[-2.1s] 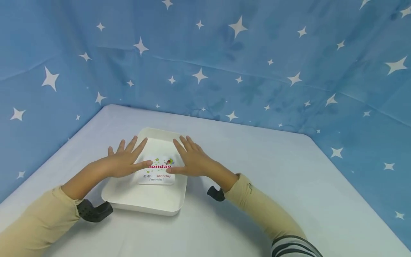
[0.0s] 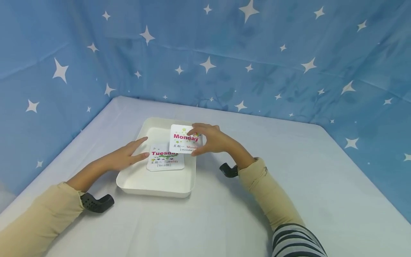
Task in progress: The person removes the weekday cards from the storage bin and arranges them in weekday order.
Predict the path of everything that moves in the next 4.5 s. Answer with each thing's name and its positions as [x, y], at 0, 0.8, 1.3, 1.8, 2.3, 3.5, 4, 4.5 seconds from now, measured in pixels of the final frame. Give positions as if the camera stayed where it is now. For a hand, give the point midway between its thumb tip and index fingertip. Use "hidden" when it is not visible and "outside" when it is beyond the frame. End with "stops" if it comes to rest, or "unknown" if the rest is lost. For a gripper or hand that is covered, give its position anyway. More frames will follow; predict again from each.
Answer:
Monday flashcard: [186, 139] [208, 142] [210, 143] [211, 145] [211, 146] [205, 150] stops
right hand: [192, 145] [213, 147] [216, 147] [216, 149] [216, 151] [209, 140] [195, 132] [179, 138]

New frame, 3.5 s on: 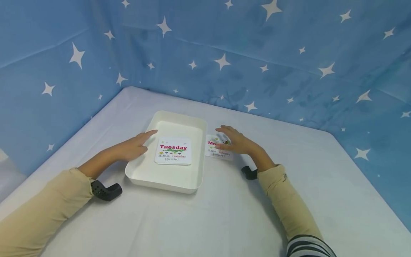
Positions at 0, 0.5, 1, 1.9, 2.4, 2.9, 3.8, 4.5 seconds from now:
Tuesday flashcard: [173, 151] [173, 151] [173, 151] [173, 151] [172, 150] [174, 148] [190, 136] [207, 139]
right hand: [219, 138] [206, 129] [190, 134] [181, 151] [182, 150] [182, 149] [200, 141] [218, 145]

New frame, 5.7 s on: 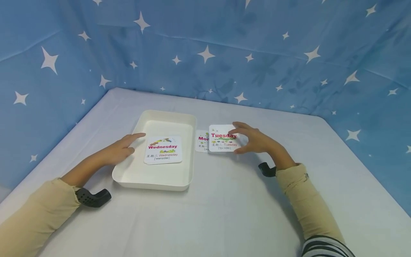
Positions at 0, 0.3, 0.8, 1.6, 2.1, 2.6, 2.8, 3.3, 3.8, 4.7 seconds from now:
Tuesday flashcard: [223, 138] [229, 139] [238, 141] [241, 143] [241, 143] [241, 142] [241, 144] stops

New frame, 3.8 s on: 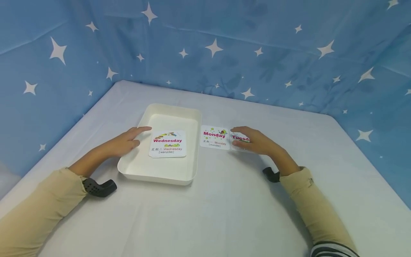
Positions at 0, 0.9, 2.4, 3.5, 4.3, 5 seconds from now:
Wednesday flashcard: [168, 143] [168, 143] [168, 134] [205, 127] [224, 131] [251, 134]
right hand: [236, 137] [176, 136] [175, 135] [213, 131] [232, 138] [258, 142]

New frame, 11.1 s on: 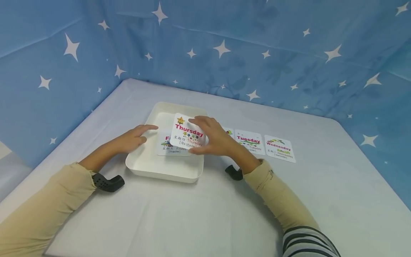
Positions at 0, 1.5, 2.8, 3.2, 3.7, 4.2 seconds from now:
Thursday flashcard: [189, 133] [219, 158] [219, 162] [219, 162] [216, 161] [216, 161]
right hand: [192, 136] [223, 158] [224, 167] [223, 167] [223, 167] [206, 136]

